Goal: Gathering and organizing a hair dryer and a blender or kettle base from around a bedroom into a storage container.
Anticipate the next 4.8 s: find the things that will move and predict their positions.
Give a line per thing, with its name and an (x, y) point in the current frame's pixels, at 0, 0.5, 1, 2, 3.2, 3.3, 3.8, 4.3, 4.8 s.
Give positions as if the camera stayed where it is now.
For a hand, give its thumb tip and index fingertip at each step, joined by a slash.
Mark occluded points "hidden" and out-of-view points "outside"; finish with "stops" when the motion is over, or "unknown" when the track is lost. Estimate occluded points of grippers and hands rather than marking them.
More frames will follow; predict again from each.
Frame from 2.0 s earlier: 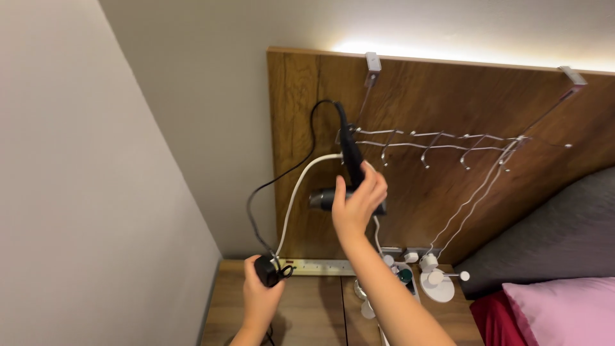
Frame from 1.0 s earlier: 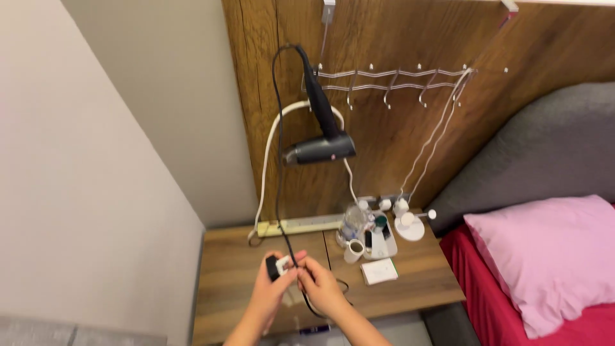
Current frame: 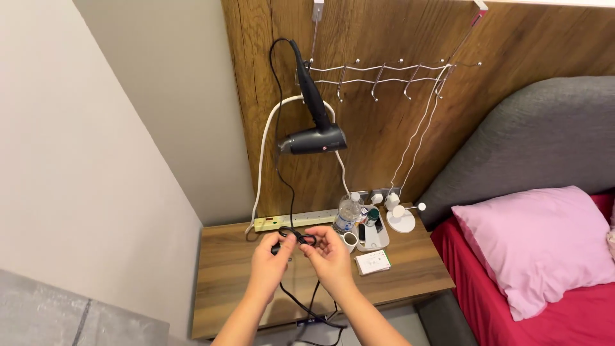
black hair dryer power cord with plug: (296, 238) (288, 222) (302, 208) (330, 205) (307, 232) (307, 231) (306, 223) (287, 194) (309, 190)
left hand: (297, 240)/(293, 244) (282, 220)/(292, 222) (302, 209)/(305, 211) (299, 200)/(293, 200) (278, 248)/(280, 240) (280, 252)/(284, 242) (282, 221)/(287, 214) (281, 172)/(289, 180) (297, 149)/(307, 155)
right hand: (304, 245)/(307, 232) (301, 232)/(302, 225) (307, 210)/(308, 205) (332, 194)/(330, 192) (303, 228)/(304, 225) (302, 227)/(304, 225) (305, 236)/(300, 232) (322, 276)/(322, 275) (325, 208)/(315, 182)

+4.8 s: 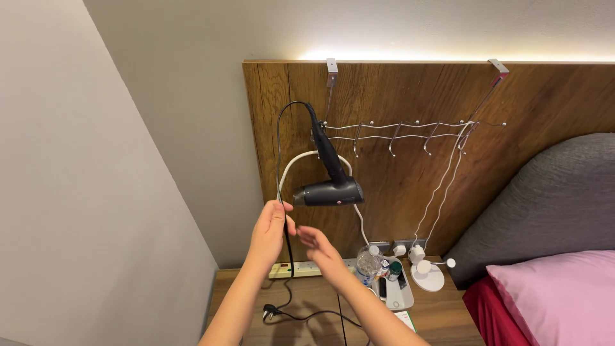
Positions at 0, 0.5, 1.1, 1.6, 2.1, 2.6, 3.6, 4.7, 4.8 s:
black hair dryer power cord with plug: (288, 245) (280, 229) (284, 226) (283, 199) (293, 140) (292, 154) (274, 168) stops
left hand: (279, 204)/(289, 209) (261, 165)/(265, 156) (272, 145)/(282, 151) (286, 137)/(289, 145) (293, 149)/(294, 156) (281, 183)/(252, 168) (280, 132)/(285, 147) (274, 101)/(279, 117) (279, 103)/(283, 120)
right hand: (312, 256)/(304, 228) (314, 302)/(311, 300) (293, 276)/(287, 281) (317, 161)/(318, 161) (295, 112)/(299, 123) (283, 119)/(289, 131) (318, 139)/(311, 144) (281, 281)/(279, 287) (301, 263)/(303, 275)

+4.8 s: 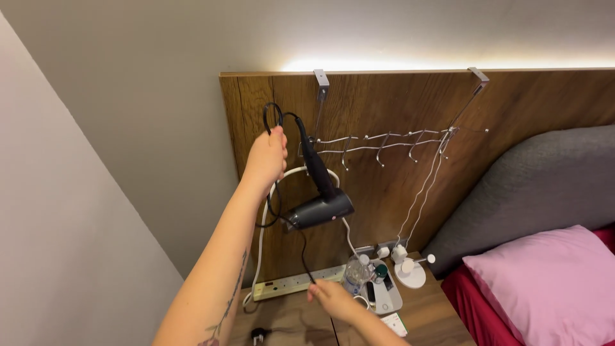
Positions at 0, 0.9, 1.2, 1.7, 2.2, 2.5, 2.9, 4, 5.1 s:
black hair dryer power cord with plug: (276, 197) (275, 175) (274, 175) (276, 171) (283, 176) (287, 170) (284, 166) (305, 161) (285, 183)
left hand: (275, 126)/(281, 144) (280, 150)/(283, 160) (280, 154)/(268, 154) (287, 158)/(294, 168) (276, 145)/(298, 154) (267, 126)/(281, 142) (288, 131)/(289, 150) (299, 150)/(295, 149) (277, 142)/(276, 170)
right hand: (309, 289)/(312, 301) (301, 141)/(293, 148) (302, 132)/(293, 137) (270, 132)/(263, 120) (272, 135)/(269, 121) (296, 241)/(291, 235) (296, 290)/(294, 293) (311, 148)/(313, 162) (294, 182)/(300, 178)

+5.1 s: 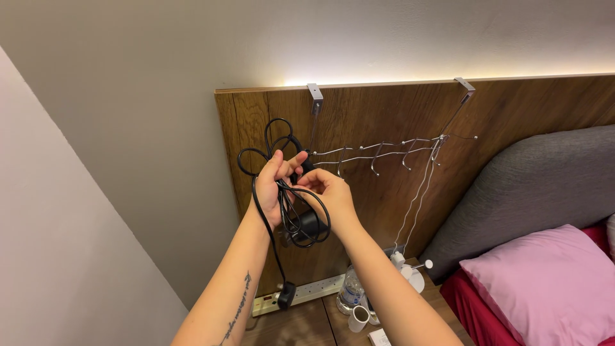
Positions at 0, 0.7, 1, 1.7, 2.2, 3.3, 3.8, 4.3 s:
black hair dryer power cord with plug: (286, 190) (283, 183) (284, 184) (285, 183) (291, 177) (298, 178) (298, 179) (303, 182)
left hand: (277, 150)/(277, 177) (291, 156)/(296, 175) (309, 167)/(308, 173) (310, 170)/(312, 170) (318, 181)/(312, 171) (305, 183)/(304, 178) stops
right hand: (295, 189)/(301, 185) (317, 179)/(318, 175) (322, 172)/(324, 167) (312, 183)/(316, 171) (328, 173)/(331, 178) (324, 182)/(322, 179) (315, 189)/(317, 181) (316, 187)/(319, 178)

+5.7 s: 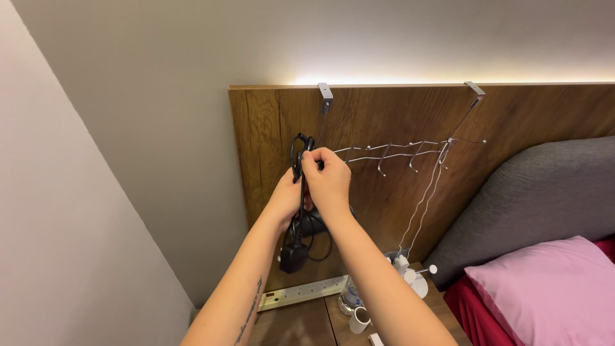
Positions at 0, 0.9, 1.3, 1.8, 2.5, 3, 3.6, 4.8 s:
black hair dryer power cord with plug: (302, 192) (295, 193) (301, 195) (303, 192) (299, 190) (297, 191) (299, 183) (302, 178)
left hand: (307, 165)/(314, 174) (299, 155)/(298, 178) (303, 164)/(310, 178) (304, 168)/(309, 170) (287, 183)/(285, 175) (288, 183)/(286, 181) (301, 173)/(301, 190) (296, 163)/(304, 164)
right hand: (306, 154)/(307, 163) (306, 190)/(296, 187) (302, 197)/(304, 194) (297, 193)/(301, 189) (291, 187)/(287, 184) (290, 191)/(290, 180) (297, 185)/(305, 176) (306, 184)/(307, 171)

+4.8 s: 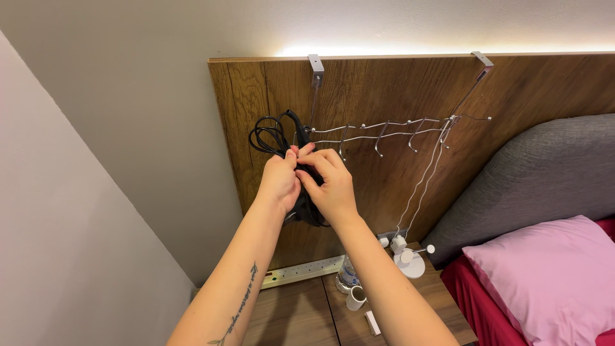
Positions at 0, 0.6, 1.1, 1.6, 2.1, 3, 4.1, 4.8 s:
left hand: (291, 149)/(299, 151) (293, 148)/(300, 150) (295, 151)/(301, 153) (300, 151)/(309, 151) (300, 155)/(309, 153) (314, 163)/(312, 158) (304, 151)/(310, 171) (304, 156)/(312, 154)
right hand: (299, 172)/(300, 158) (309, 165)/(311, 157) (305, 175)/(301, 162) (310, 167)/(308, 160) (310, 170)/(307, 161) (311, 163)/(316, 165) (314, 168)/(314, 159) (318, 170)/(324, 155)

